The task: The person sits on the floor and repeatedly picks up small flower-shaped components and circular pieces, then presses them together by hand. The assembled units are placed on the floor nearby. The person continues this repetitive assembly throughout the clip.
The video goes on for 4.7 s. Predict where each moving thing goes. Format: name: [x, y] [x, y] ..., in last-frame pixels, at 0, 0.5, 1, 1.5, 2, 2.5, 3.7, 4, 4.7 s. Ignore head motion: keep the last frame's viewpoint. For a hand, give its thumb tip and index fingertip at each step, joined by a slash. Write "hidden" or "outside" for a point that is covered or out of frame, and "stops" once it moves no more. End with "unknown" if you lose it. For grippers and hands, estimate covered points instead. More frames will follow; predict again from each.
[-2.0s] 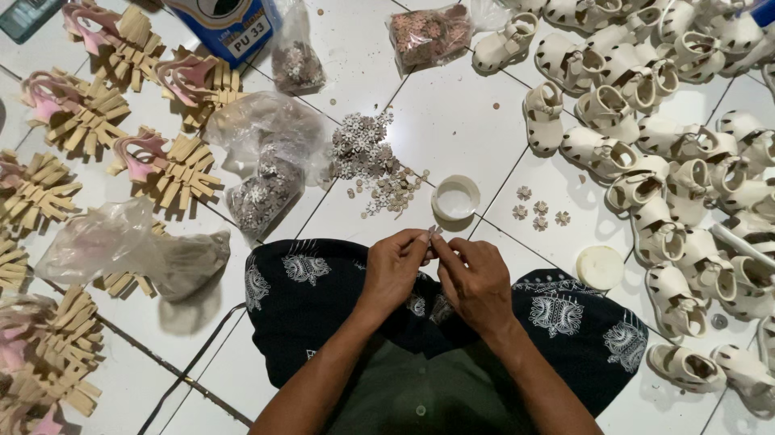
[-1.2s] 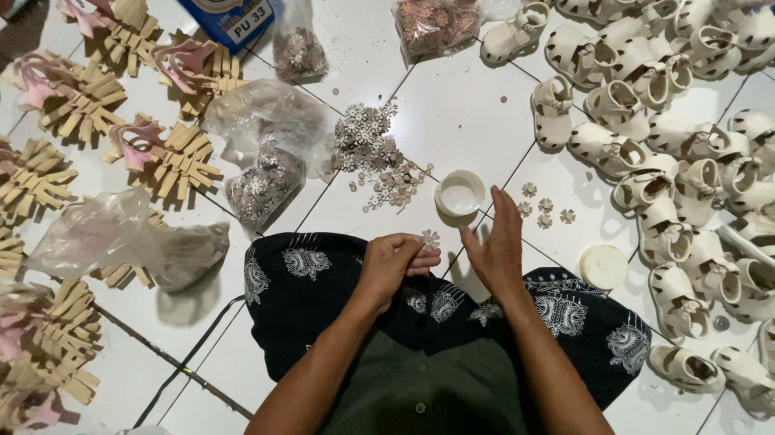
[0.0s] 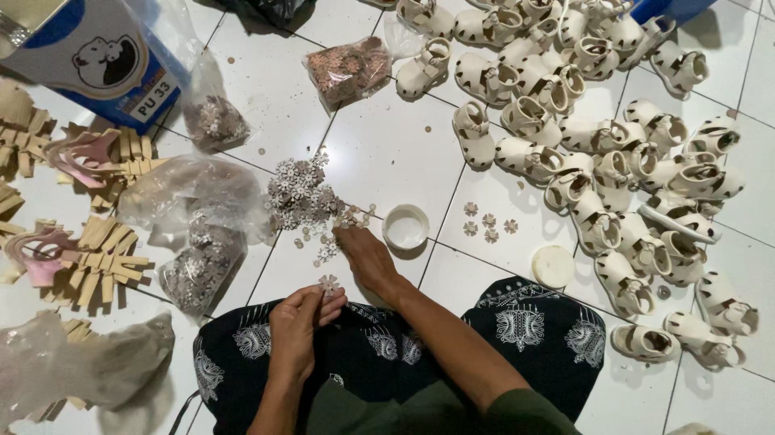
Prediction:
small flower-shaped piece: [328, 284] [335, 284] [337, 280] [357, 277] [371, 283] [379, 285] [383, 296] [387, 296] [388, 305]
tiny round disc: hidden hidden [361, 257] [384, 280] [376, 289] [379, 286] [383, 297] [387, 296] hidden
left hand: [317, 288]/[330, 288] [322, 287]/[336, 288] [325, 286]/[338, 285] [345, 282]/[358, 283] [361, 288]/[372, 283] [365, 290]/[381, 292] [384, 303]/[389, 301] [378, 301]/[384, 298] [384, 308]/[389, 312]
right hand: [346, 246]/[335, 229] [358, 259]/[346, 241] [363, 259]/[368, 229] [389, 275]/[393, 248] [383, 292]/[392, 263] [401, 277]/[408, 250] [399, 295]/[403, 263] [401, 294]/[405, 264] [394, 307]/[399, 264]

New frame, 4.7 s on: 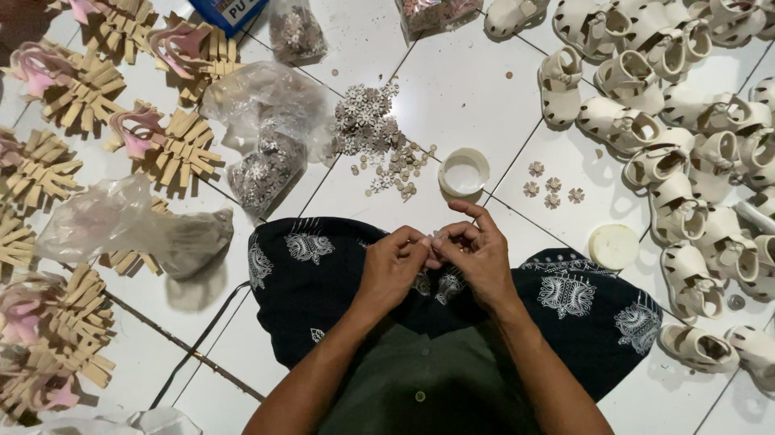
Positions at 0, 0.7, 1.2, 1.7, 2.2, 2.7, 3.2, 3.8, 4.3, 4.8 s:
small flower-shaped piece: [431, 240] [431, 241] [437, 245] [456, 245] [514, 171] stops
left hand: [427, 242]/[431, 248] [430, 244]/[431, 250] [440, 254]/[438, 252] [450, 262]/[449, 242] [409, 244]/[412, 233] [383, 221]/[387, 233] [370, 208]/[375, 226] [406, 208]/[408, 209] [402, 220]/[403, 222] [395, 216]/[401, 216]
right hand: [437, 242]/[450, 204] [443, 244]/[456, 208] [449, 247]/[458, 214] [473, 243]/[488, 215] [533, 179]/[552, 158] [449, 213]/[454, 188] [391, 189]/[386, 160] [422, 205]/[431, 172] [447, 199]/[464, 170] [445, 200]/[463, 184]

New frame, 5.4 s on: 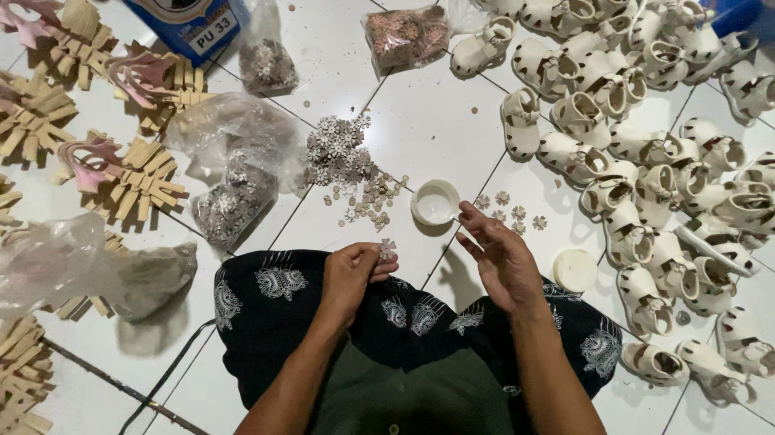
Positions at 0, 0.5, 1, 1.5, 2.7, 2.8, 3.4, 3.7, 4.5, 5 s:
small flower-shaped piece: [386, 248] [401, 250] [405, 251] [406, 252] [379, 249] [381, 249] [355, 248] [349, 246] [396, 249] [397, 255]
left hand: [375, 246]/[386, 250] [389, 248]/[399, 250] [393, 250]/[405, 253] [395, 253]/[406, 254] [367, 250]/[379, 252] [368, 249]/[380, 250] [340, 249]/[354, 248] [335, 248]/[350, 247] [383, 248]/[395, 251] [387, 253]/[400, 254]
right hand: [491, 227]/[473, 228] [422, 281]/[408, 257] [419, 277]/[403, 252] [418, 282]/[404, 254] [408, 279]/[413, 245] [401, 280]/[401, 248] [387, 225]/[393, 197] [368, 212]/[367, 193] [414, 263]/[428, 228] [405, 259]/[418, 228]

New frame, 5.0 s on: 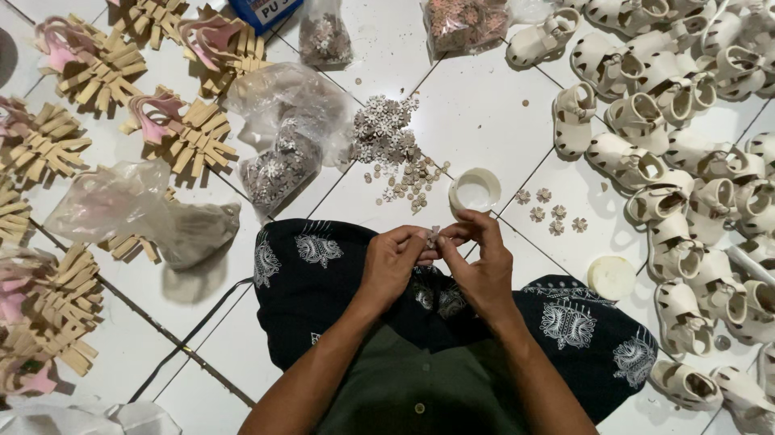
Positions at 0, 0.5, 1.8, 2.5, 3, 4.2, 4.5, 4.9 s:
small flower-shaped piece: [434, 237] [438, 241] [438, 250] [449, 259] [500, 237] [518, 216] stops
left hand: [423, 234]/[435, 237] [420, 235]/[436, 243] [426, 240]/[447, 257] [446, 261]/[448, 265] [448, 265]/[444, 245] [392, 203]/[389, 200] [397, 159]/[394, 163] [385, 161]/[389, 150]
right hand: [442, 240]/[459, 210] [455, 239]/[469, 210] [445, 253]/[462, 217] [460, 259]/[470, 228] [513, 237]/[531, 220] [452, 237]/[456, 211] [468, 253]/[479, 229] [475, 264]/[483, 243]

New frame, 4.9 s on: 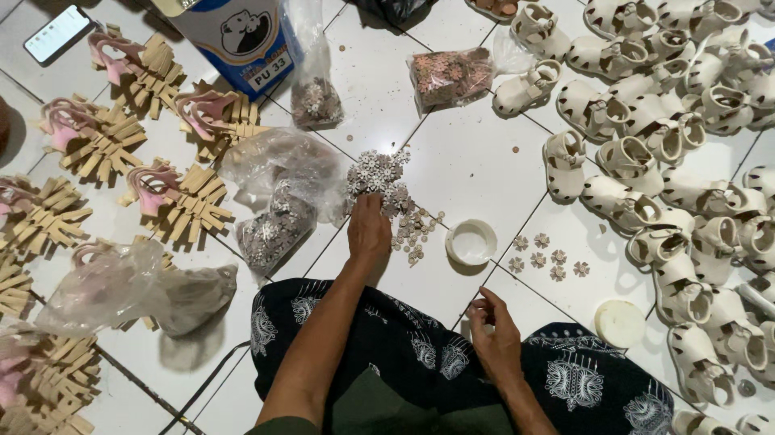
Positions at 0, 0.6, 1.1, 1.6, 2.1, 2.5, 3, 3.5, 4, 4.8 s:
small flower-shaped piece: hidden [412, 260] [426, 286] [429, 288] [434, 292] [403, 289] [399, 289] [408, 288] [420, 291] [434, 296]
left hand: [379, 214]/[383, 203] [404, 269]/[401, 268] [402, 274]/[402, 285] [397, 274]/[395, 295] [427, 293]/[431, 288] [401, 289]/[404, 286] [392, 289]/[397, 286] [399, 284]/[409, 286] [409, 288]/[419, 290] [424, 293]/[435, 291]
right hand: [475, 314]/[482, 291] [438, 293]/[453, 268] [431, 284]/[444, 261] [439, 287]/[453, 262] [445, 287]/[454, 264] [453, 265]/[468, 243] [459, 262]/[472, 243] [471, 273]/[474, 275] [495, 267]/[486, 257] [446, 322]/[434, 300]

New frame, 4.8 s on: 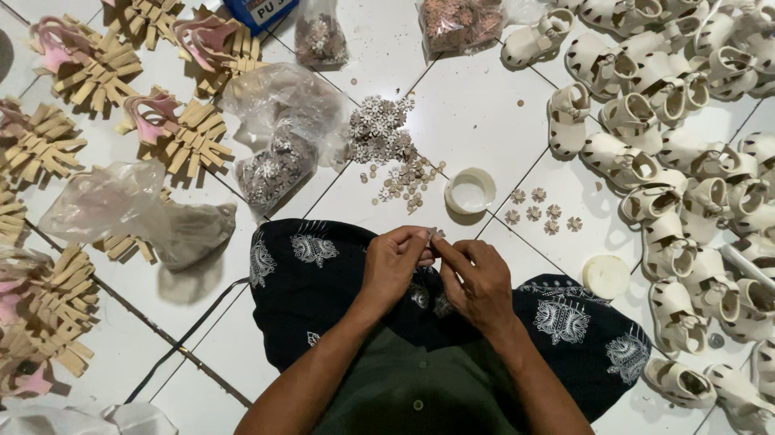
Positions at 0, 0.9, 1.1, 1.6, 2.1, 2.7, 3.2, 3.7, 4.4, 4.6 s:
small flower-shaped piece: [435, 236] [435, 242] [433, 241] [407, 233] [382, 229] [386, 230] [409, 233] [416, 237] [419, 241] [426, 242]
tiny round disc: hidden hidden hidden hidden hidden hidden [444, 227] [455, 246] [456, 247] [443, 249]
left hand: [425, 233]/[436, 234] [423, 235]/[434, 242] [420, 237]/[431, 243] [394, 228]/[407, 231] [369, 226]/[383, 227] [375, 226]/[388, 228] [396, 228]/[409, 231] [403, 232]/[416, 236] [407, 236]/[420, 239] [412, 237]/[425, 240]
right hand: [446, 260]/[436, 236] [457, 320]/[444, 306] [474, 301]/[467, 283] [443, 240]/[452, 217] [424, 188]/[438, 167] [422, 193]/[424, 177] [447, 227]/[456, 204] [469, 237]/[482, 219] [468, 247]/[486, 214] [451, 253]/[470, 217]

